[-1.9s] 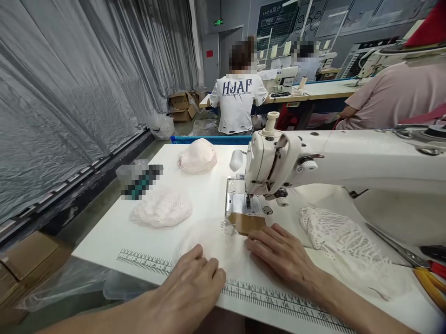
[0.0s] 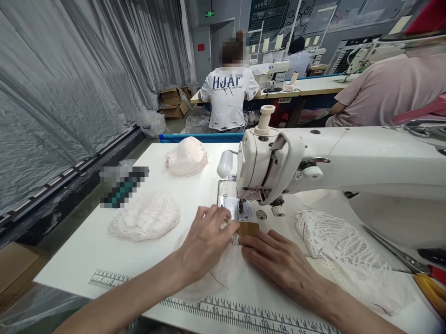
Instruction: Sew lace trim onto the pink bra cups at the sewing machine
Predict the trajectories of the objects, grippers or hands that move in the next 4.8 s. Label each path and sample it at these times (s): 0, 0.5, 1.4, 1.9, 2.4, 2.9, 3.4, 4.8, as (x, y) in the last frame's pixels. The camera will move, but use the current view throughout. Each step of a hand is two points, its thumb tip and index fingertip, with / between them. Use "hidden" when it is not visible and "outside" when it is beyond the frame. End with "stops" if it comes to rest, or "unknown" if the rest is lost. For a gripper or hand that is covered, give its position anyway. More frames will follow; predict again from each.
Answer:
sheer bra cup piece with white lace: (213, 274) (210, 208) (213, 202) (213, 200) (216, 192) (225, 219) (225, 237) outside
left hand: (224, 228)/(237, 223) (229, 207)/(234, 213) (238, 223)/(244, 227) (236, 219)/(242, 223) (235, 215)/(242, 212) (214, 254)/(215, 229) (195, 275)/(204, 267) outside
right hand: (255, 251)/(245, 255) (248, 238)/(245, 228) (249, 242)/(244, 226) (249, 243)/(243, 225) (252, 241)/(244, 228) (238, 270)/(235, 244) (227, 264)/(225, 270) outside

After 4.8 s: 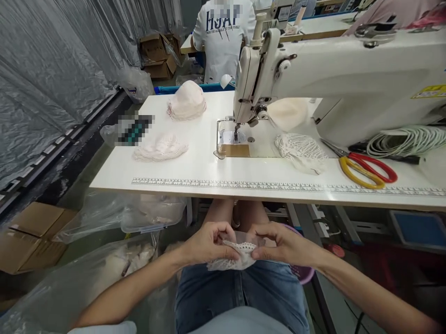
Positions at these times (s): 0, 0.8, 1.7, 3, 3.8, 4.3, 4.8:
sheer bra cup piece with white lace: (236, 255) (238, 251) (239, 236) (236, 239) (244, 233) (240, 234) (235, 235)
left hand: (245, 260)/(233, 244) (241, 255)/(238, 255) (239, 239)/(238, 237) (239, 245)/(236, 244) (239, 236)/(237, 234) (237, 231)/(236, 235) (238, 236)/(235, 234)
right hand: (249, 252)/(254, 254) (245, 255)/(244, 250) (246, 234)/(243, 225) (249, 248)/(254, 244) (251, 238)/(252, 245) (238, 234)/(239, 233) (242, 230)/(240, 237)

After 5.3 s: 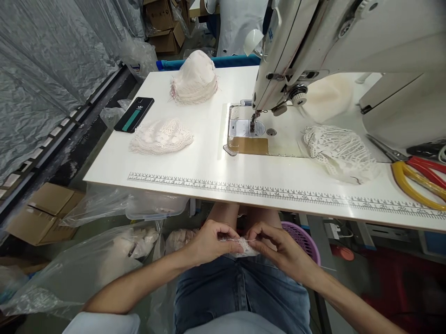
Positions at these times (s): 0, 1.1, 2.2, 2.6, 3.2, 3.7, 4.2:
sheer bra cup piece with white lace: (244, 248) (243, 243) (249, 250) (255, 251) (247, 235) (289, 156) (267, 148)
left hand: (246, 249)/(242, 245) (235, 237)/(225, 236) (246, 250)/(237, 240) (266, 256)/(251, 244) (243, 210)/(223, 213) (262, 156)/(261, 158) (240, 145)/(256, 153)
right hand: (251, 240)/(250, 245) (262, 258)/(258, 257) (259, 260)/(264, 256) (259, 253)/(279, 254) (280, 252)/(283, 228) (301, 172)/(298, 170) (267, 142)/(260, 141)

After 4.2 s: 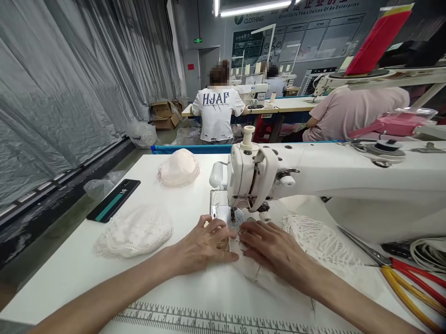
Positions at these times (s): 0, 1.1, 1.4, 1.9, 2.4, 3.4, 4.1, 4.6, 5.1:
sheer bra cup piece with white lace: (247, 252) (249, 233) (246, 224) (244, 222) (245, 219) outside outside outside outside
left hand: (220, 245)/(238, 258) (221, 223)/(237, 223) (226, 224)/(231, 228) (225, 225)/(229, 229) (222, 220)/(228, 225) outside outside outside outside
right hand: (246, 245)/(240, 240) (248, 221)/(241, 218) (243, 254)/(239, 242) (244, 253)/(240, 241) (244, 244)/(239, 234) unknown

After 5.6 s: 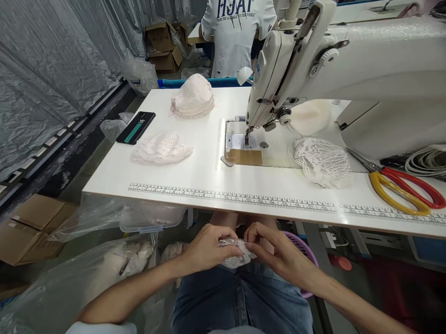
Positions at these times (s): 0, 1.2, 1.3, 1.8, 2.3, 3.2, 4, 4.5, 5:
sheer bra cup piece with white lace: (238, 253) (243, 258) (243, 255) (244, 250) (249, 265) (255, 272) (253, 270) stops
left hand: (244, 250)/(240, 250) (239, 247)/(227, 246) (239, 244)/(227, 243) (232, 233)/(221, 236) (240, 258)/(235, 255) (258, 269)/(252, 269) (254, 272)/(250, 271) (254, 273)/(249, 268) (251, 270)/(248, 268)
right hand: (248, 241)/(252, 248) (266, 278)/(259, 276) (263, 272)/(259, 274) (272, 268)/(263, 265) (281, 287)/(270, 282) (264, 280)/(272, 287) (255, 274)/(257, 276) (255, 268)/(256, 268) (253, 270)/(253, 264)

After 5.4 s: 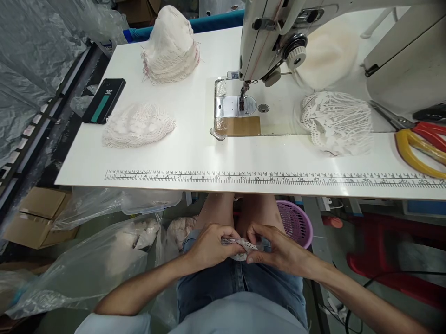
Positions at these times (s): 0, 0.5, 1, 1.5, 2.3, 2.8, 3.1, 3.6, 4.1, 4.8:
sheer bra cup piece with white lace: (244, 249) (244, 250) (246, 250) (246, 246) (239, 251) (240, 249) (241, 253) (243, 247) (242, 242) (228, 234)
left hand: (242, 247)/(243, 247) (243, 247)/(243, 246) (246, 248)/(243, 247) (248, 243)/(245, 246) (233, 240)/(223, 239) (232, 242)/(232, 236) (232, 246)/(230, 241) (239, 240)/(242, 240) (235, 239)/(239, 235) (227, 219)/(226, 222)
right hand: (245, 256)/(255, 247) (247, 249)/(253, 252) (249, 244)/(254, 244) (247, 244)/(247, 236) (254, 260)/(254, 262) (254, 269)/(253, 266) (252, 270)/(259, 274) (246, 260)/(253, 254) (237, 242)/(244, 247) (232, 222)/(255, 232)

